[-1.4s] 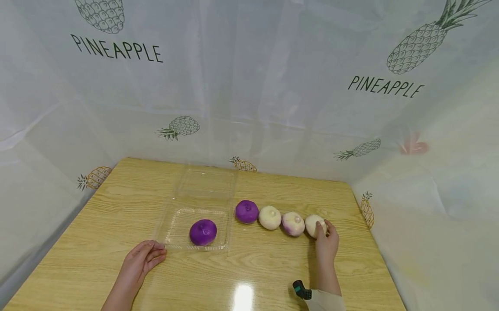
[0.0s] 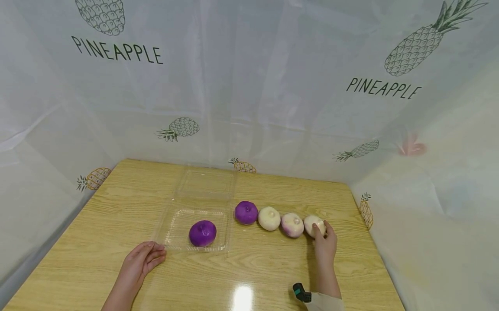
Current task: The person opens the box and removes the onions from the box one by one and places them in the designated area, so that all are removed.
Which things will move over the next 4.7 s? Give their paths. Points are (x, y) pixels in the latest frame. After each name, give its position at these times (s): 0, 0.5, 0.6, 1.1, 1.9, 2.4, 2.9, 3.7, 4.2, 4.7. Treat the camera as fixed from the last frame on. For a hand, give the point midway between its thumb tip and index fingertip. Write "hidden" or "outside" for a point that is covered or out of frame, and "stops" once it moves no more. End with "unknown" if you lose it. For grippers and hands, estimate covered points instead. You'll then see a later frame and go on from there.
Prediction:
right hand: (325, 225) (328, 229) (327, 230) (300, 229) (259, 230) (239, 230) (229, 228) (219, 225) (209, 233) (203, 232)

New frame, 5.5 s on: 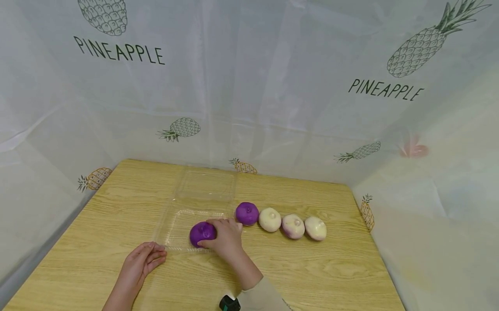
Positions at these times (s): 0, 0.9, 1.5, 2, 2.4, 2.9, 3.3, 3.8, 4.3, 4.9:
purple onion: (203, 235) (203, 235) (204, 235) (205, 230) (216, 220) (234, 214) (250, 213) (264, 215) (277, 219) (292, 220)
right hand: (202, 235) (203, 237) (204, 238) (205, 232) (217, 223) (237, 217) (253, 216) (268, 217) (282, 222) (297, 223)

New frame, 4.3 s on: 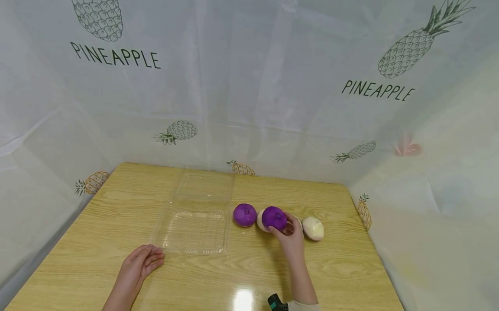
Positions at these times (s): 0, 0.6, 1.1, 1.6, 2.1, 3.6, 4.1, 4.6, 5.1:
purple onion: (274, 219) (289, 220) (299, 222) (310, 223) (319, 226) (340, 236) (338, 237) (338, 234) (336, 232)
right hand: (279, 223) (294, 224) (305, 227) (317, 227) (327, 230) (350, 240) (347, 240) stops

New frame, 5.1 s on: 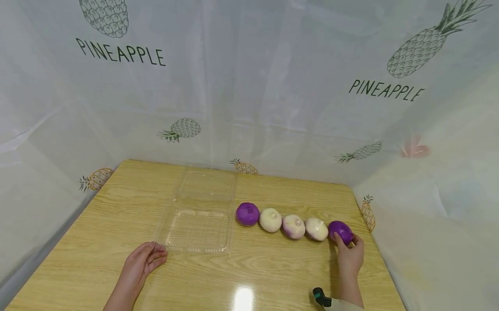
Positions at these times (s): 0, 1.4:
left hand: (155, 249) (138, 244)

